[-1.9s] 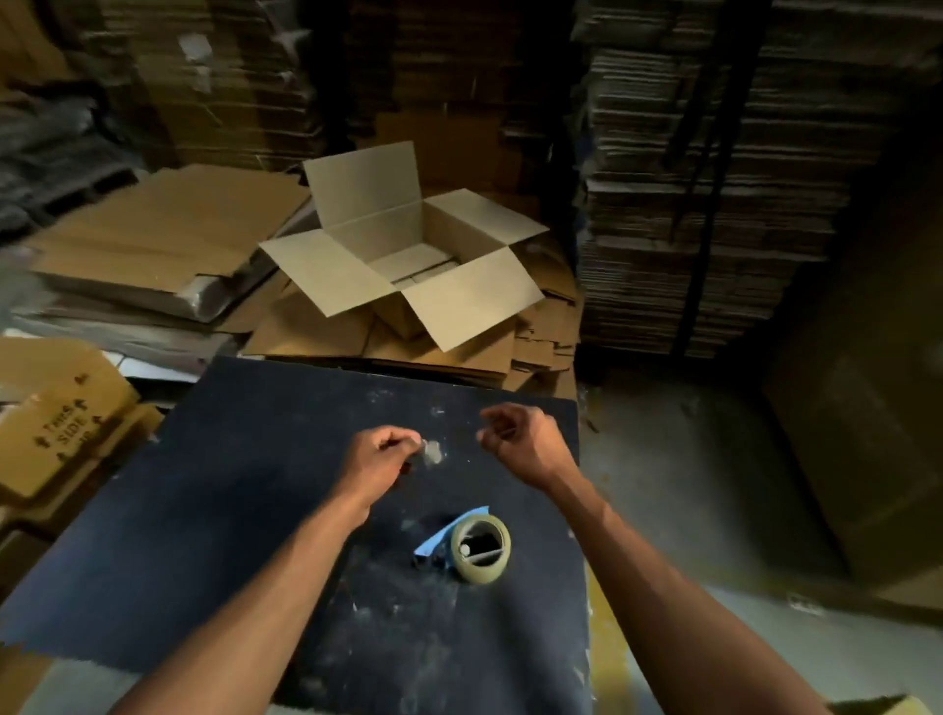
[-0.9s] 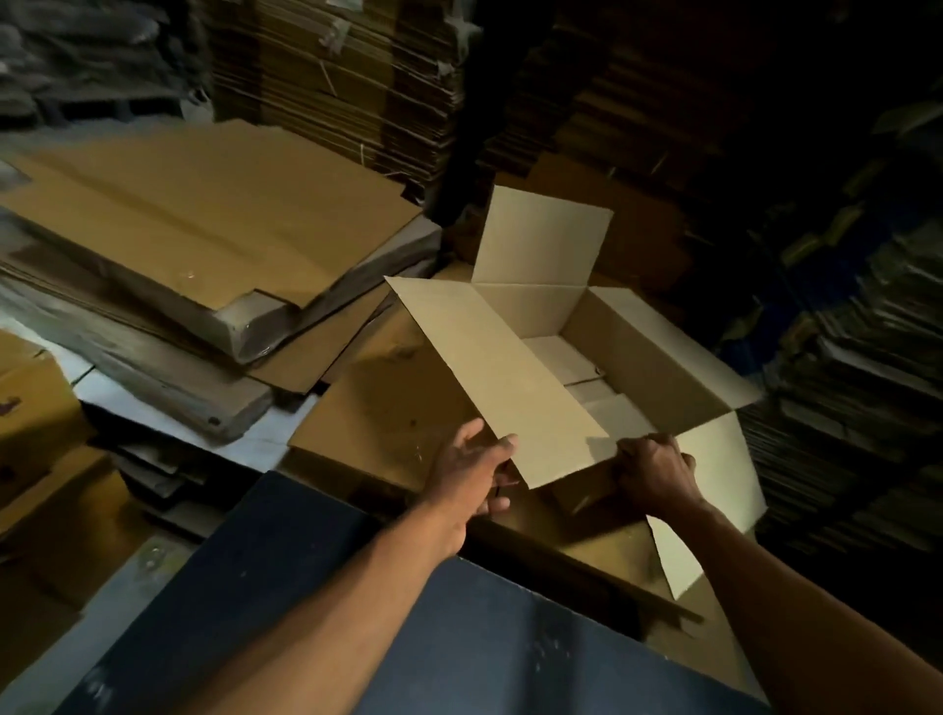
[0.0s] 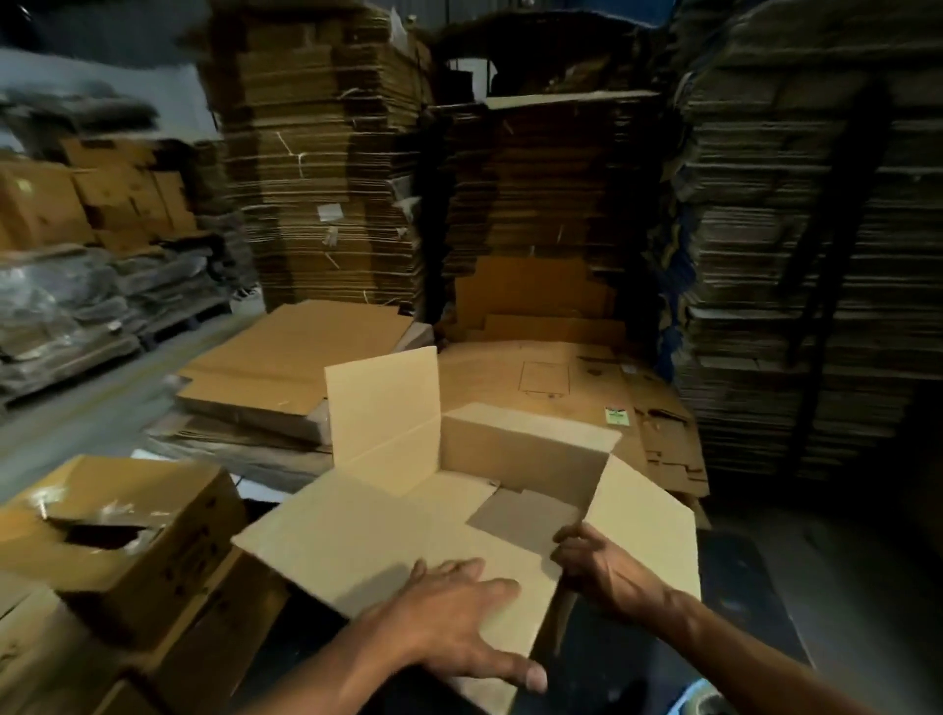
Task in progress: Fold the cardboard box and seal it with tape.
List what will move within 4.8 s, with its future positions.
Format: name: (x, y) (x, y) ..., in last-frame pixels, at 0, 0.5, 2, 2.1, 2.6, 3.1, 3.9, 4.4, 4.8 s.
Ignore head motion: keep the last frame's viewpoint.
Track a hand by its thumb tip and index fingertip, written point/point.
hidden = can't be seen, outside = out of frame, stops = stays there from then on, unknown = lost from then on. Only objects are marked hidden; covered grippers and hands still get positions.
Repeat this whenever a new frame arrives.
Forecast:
brown cardboard box: (471, 509) (466, 604) (468, 591) (469, 589) (473, 572) (470, 545) (482, 551) (427, 597) (420, 596)
left hand: (538, 675)/(516, 577) (439, 563)/(431, 547) (451, 625)/(433, 600) (452, 626)/(433, 606) (468, 623)/(448, 626) (452, 502)/(436, 490) (465, 557)/(437, 503) (390, 566)/(384, 533) (401, 601)/(359, 571)
right hand: (557, 578)/(556, 569) (613, 664)/(598, 654) outside/(522, 632) outside/(513, 660) outside/(518, 687) (548, 541)/(537, 544) (542, 541)/(573, 516) (425, 686)/(434, 692) (430, 654)/(462, 605)

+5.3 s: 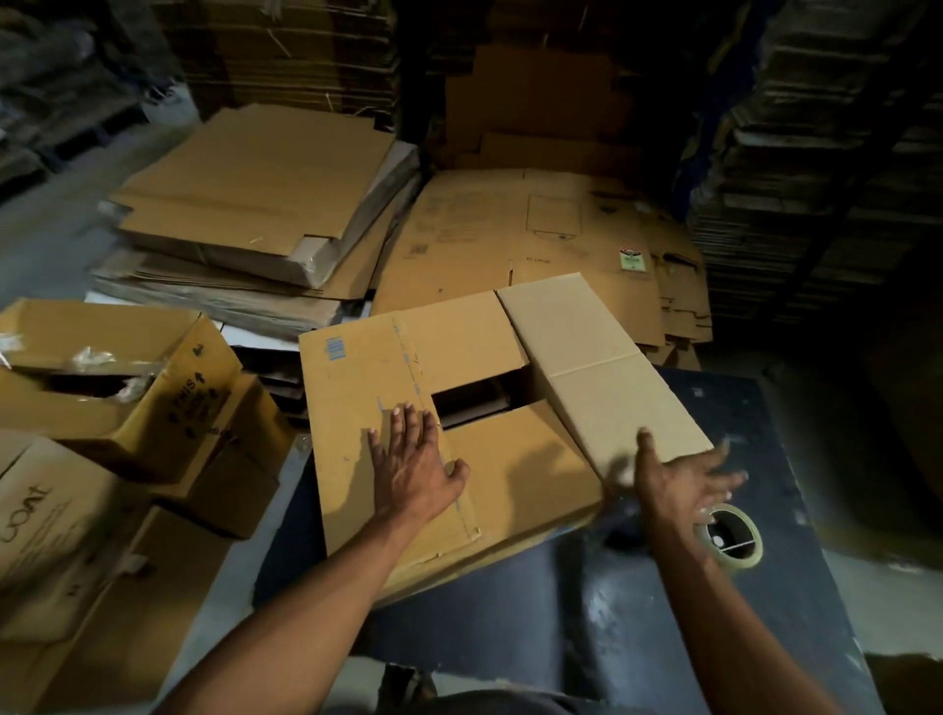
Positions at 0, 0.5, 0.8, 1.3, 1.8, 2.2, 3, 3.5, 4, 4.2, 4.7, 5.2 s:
brown cardboard box: (464, 427) (461, 433) (472, 449) (474, 448) (477, 472) (461, 473) (568, 484) (587, 487) (587, 493) (578, 478) stops
blue tape dispenser with tape roll: (728, 535) (728, 535) (728, 535) (728, 535) (728, 535) (705, 533) (731, 411) (575, 428) (550, 433) (531, 433) (527, 433) (501, 427)
left hand: (461, 457)/(424, 409) (480, 462)/(442, 417) (447, 435)/(422, 403) (472, 464)/(454, 406) (569, 528)/(544, 450) (569, 503)/(547, 451) (647, 501)/(595, 426) (541, 507)/(499, 434) (494, 383)/(519, 415) (489, 396)/(502, 420) (486, 415)/(491, 427) (418, 420)/(423, 429)
right hand: (640, 435)/(718, 444) (594, 435)/(603, 401) (499, 549)/(524, 467) (537, 529)/(538, 461) (588, 498)/(570, 455) (732, 522)/(689, 485) (744, 436)/(752, 391) (579, 455)/(584, 415) (566, 453)/(565, 410) (546, 448)/(542, 402) (529, 458)/(534, 408) (505, 446)/(513, 402)

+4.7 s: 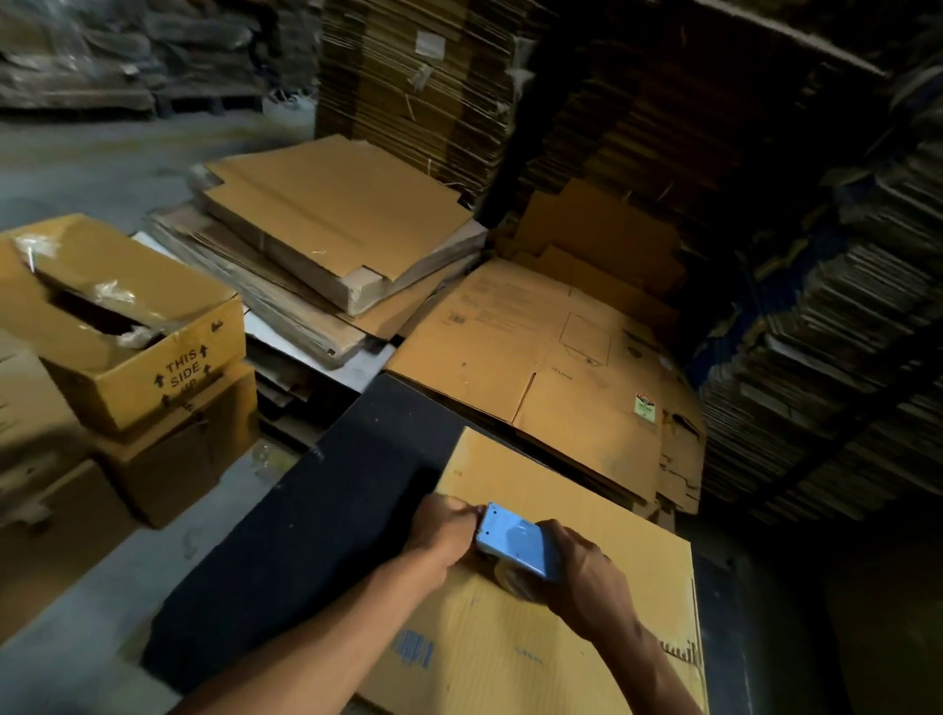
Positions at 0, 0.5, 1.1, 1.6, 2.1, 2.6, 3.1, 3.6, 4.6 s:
brown cardboard box: (545, 604) (545, 604) (545, 604) (545, 604) (539, 629) (545, 630) (550, 623) (551, 628) (555, 634)
blue tape dispenser with tape roll: (517, 551) (491, 533) (483, 539) (448, 529) (461, 532) (477, 543) (563, 572) (597, 599) (620, 618)
left hand: (482, 514)/(483, 530) (412, 491)/(414, 502) (412, 512)/(413, 531) (397, 511)/(395, 504) (437, 560)/(412, 497) (456, 590)/(449, 505) (462, 604)/(454, 504) (497, 608)/(459, 505) (562, 655)/(529, 559)
right hand: (513, 580)/(532, 528) (493, 558)/(513, 512) (489, 595)/(509, 513) (437, 559)/(449, 490) (463, 566)/(455, 523) (494, 575)/(466, 516) (583, 604)/(547, 537) (623, 617)/(579, 564) (623, 628)/(589, 583)

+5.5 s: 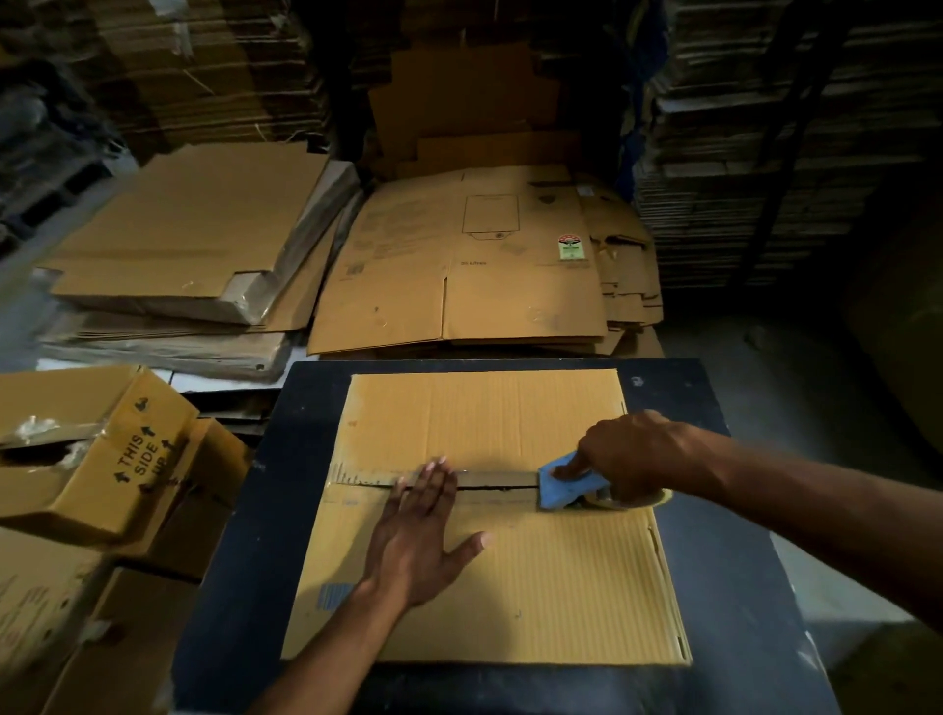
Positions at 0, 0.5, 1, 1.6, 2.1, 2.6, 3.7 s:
brown cardboard box: (486, 509) (492, 508) (494, 510) (497, 513) (466, 514) (460, 512) (565, 512)
blue tape dispenser with tape roll: (579, 484) (609, 482) (604, 484) (601, 486) (651, 500) (683, 496) (742, 520)
left hand: (484, 530)/(448, 465) (601, 555)/(533, 470) (582, 537)/(505, 459) (640, 576)/(551, 473) (604, 570)/(523, 471) (623, 565)/(573, 495) (630, 569)/(607, 483)
right hand: (601, 487)/(546, 462) (622, 491)/(578, 465) (618, 487)/(577, 461) (618, 481)/(575, 460) (662, 512)/(615, 476) (696, 511)/(644, 468) (707, 554)/(694, 524)

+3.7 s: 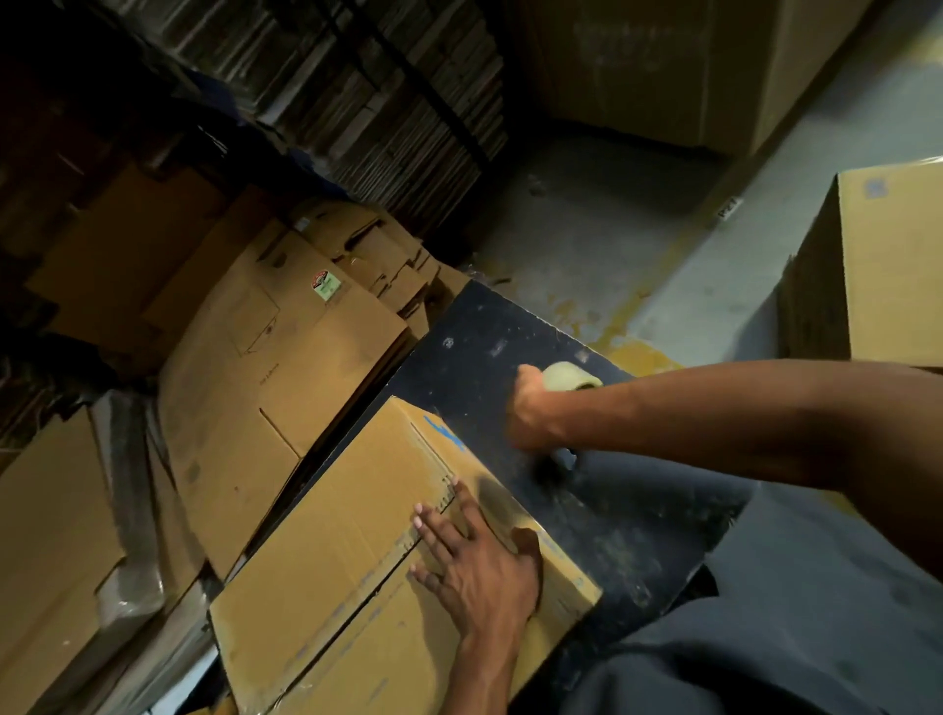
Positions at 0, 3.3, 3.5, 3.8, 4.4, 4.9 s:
brown cardboard box: (398, 582) (363, 621) (345, 645) (281, 670) outside (276, 708)
blue tape dispenser with tape roll: (567, 392) (590, 398) stops
left hand: (519, 528)/(449, 484) (489, 526)/(449, 465) (359, 573)/(356, 538) outside outside outside/(257, 697)

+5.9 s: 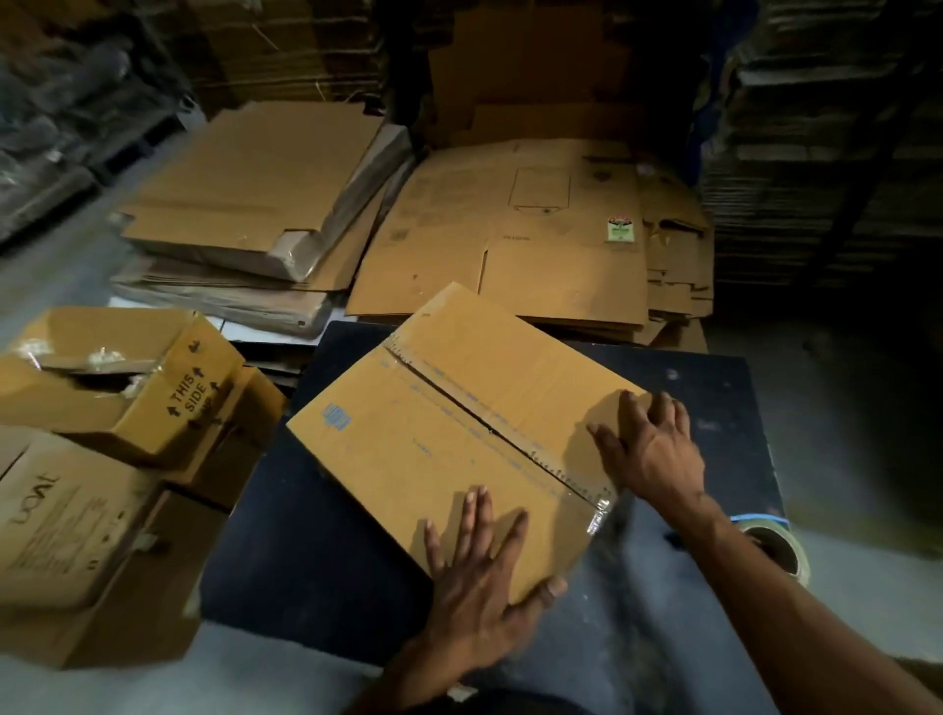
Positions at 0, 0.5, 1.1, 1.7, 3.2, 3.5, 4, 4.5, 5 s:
brown cardboard box: (471, 442) (504, 417) (492, 421) (502, 416) (513, 403) stops
blue tape dispenser with tape roll: (769, 547) (769, 547) (743, 560) (721, 579) (452, 524) (450, 526) (434, 531) stops
left hand: (560, 587)/(529, 505) (532, 542)/(510, 446) (579, 562)/(572, 474) (597, 534)/(607, 575) (328, 523)/(335, 531) (336, 529)/(335, 547) (357, 534)/(358, 557) (379, 534)/(385, 559) (369, 537)/(371, 562)
right hand: (595, 427)/(628, 395) (661, 510)/(680, 465) (747, 543)/(743, 524) (745, 605)/(729, 537) (479, 546)/(436, 499) (476, 540)/(429, 500) (459, 533)/(411, 505) (454, 538)/(422, 499) (444, 538)/(419, 510)

